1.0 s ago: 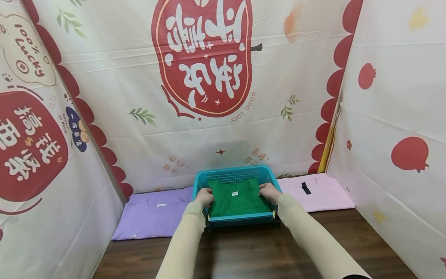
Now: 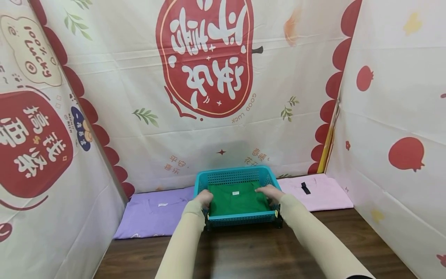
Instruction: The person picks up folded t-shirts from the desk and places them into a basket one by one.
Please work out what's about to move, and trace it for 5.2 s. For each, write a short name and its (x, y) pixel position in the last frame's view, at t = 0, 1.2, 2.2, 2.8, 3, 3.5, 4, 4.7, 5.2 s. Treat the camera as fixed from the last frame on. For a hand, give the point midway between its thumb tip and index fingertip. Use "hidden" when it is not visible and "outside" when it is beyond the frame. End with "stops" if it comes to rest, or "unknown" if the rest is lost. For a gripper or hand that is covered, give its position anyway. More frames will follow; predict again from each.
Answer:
purple folded t-shirt: (157, 214) (157, 214) (157, 214) (157, 213) (158, 213) (157, 219) (157, 226) (156, 236) (155, 246)
left hand: (218, 195) (178, 192) (153, 225) (154, 230) (154, 231) (153, 236) (151, 246) (149, 258) (147, 269)
right hand: (267, 189) (183, 217) (189, 231) (192, 233) (192, 235) (192, 241) (193, 250) (195, 264) (194, 277)

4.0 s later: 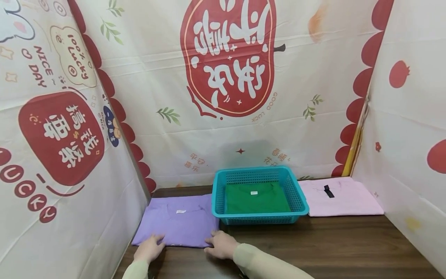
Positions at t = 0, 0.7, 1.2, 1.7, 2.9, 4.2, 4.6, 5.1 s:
purple folded t-shirt: (178, 221) (177, 230) (176, 239) (176, 241) (177, 246) (180, 260) (182, 262) (187, 263)
left hand: (172, 240) (170, 251) (168, 262) (165, 250) (165, 242) (162, 265) (164, 266) (168, 268)
right hand: (211, 247) (213, 261) (213, 273) (211, 268) unknown

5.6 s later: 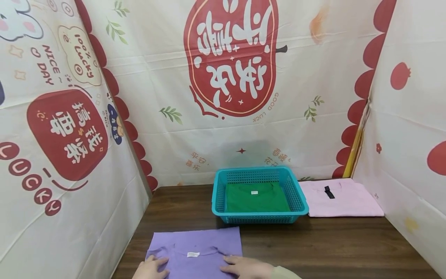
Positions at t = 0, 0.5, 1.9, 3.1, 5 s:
purple folded t-shirt: (194, 261) (207, 259) (248, 257) (266, 256) (265, 256)
left hand: (176, 266) (187, 265) (229, 259) (239, 255) (229, 246)
right hand: (230, 278) (246, 271) (288, 261) (304, 250) unknown

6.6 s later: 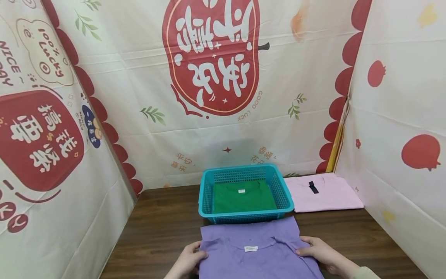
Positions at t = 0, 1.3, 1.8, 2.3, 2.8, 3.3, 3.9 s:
purple folded t-shirt: (254, 257) (254, 255) (252, 247) (249, 231) (247, 209) (243, 196) (244, 181)
left hand: (216, 250) (207, 246) (205, 235) (204, 213) (204, 196) (204, 185) (207, 171)
right hand: (303, 246) (306, 239) (303, 229) (297, 207) (291, 188) (285, 178) (283, 163)

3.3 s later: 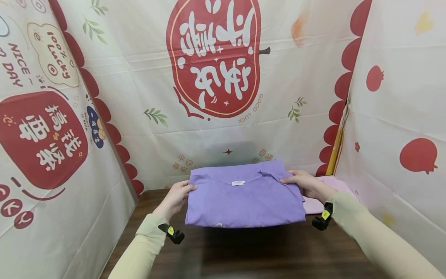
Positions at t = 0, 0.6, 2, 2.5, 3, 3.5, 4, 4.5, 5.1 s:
purple folded t-shirt: (243, 197) (244, 183) (243, 185) (244, 187) (243, 190) (243, 192) (243, 194) stops
left hand: (205, 185) (208, 172) (219, 170) (219, 174) (219, 178) (219, 182) (219, 184) (218, 185) (216, 186)
right hand: (285, 179) (283, 165) (276, 168) (277, 171) (277, 174) (279, 180) stops

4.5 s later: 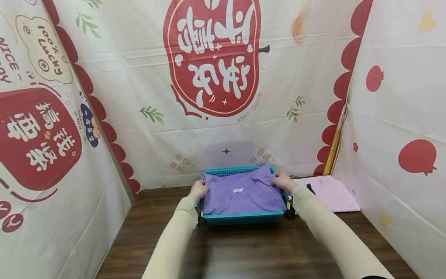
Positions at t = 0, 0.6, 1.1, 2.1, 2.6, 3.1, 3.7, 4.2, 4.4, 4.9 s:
left hand: (215, 185) (213, 186) (212, 187) (225, 183) (227, 192) (227, 193) (271, 182) (320, 203) (330, 214) (324, 224)
right hand: (277, 182) (278, 183) (282, 182) (278, 177) (275, 184) (275, 186) (301, 174) (327, 184) (331, 192) (324, 207)

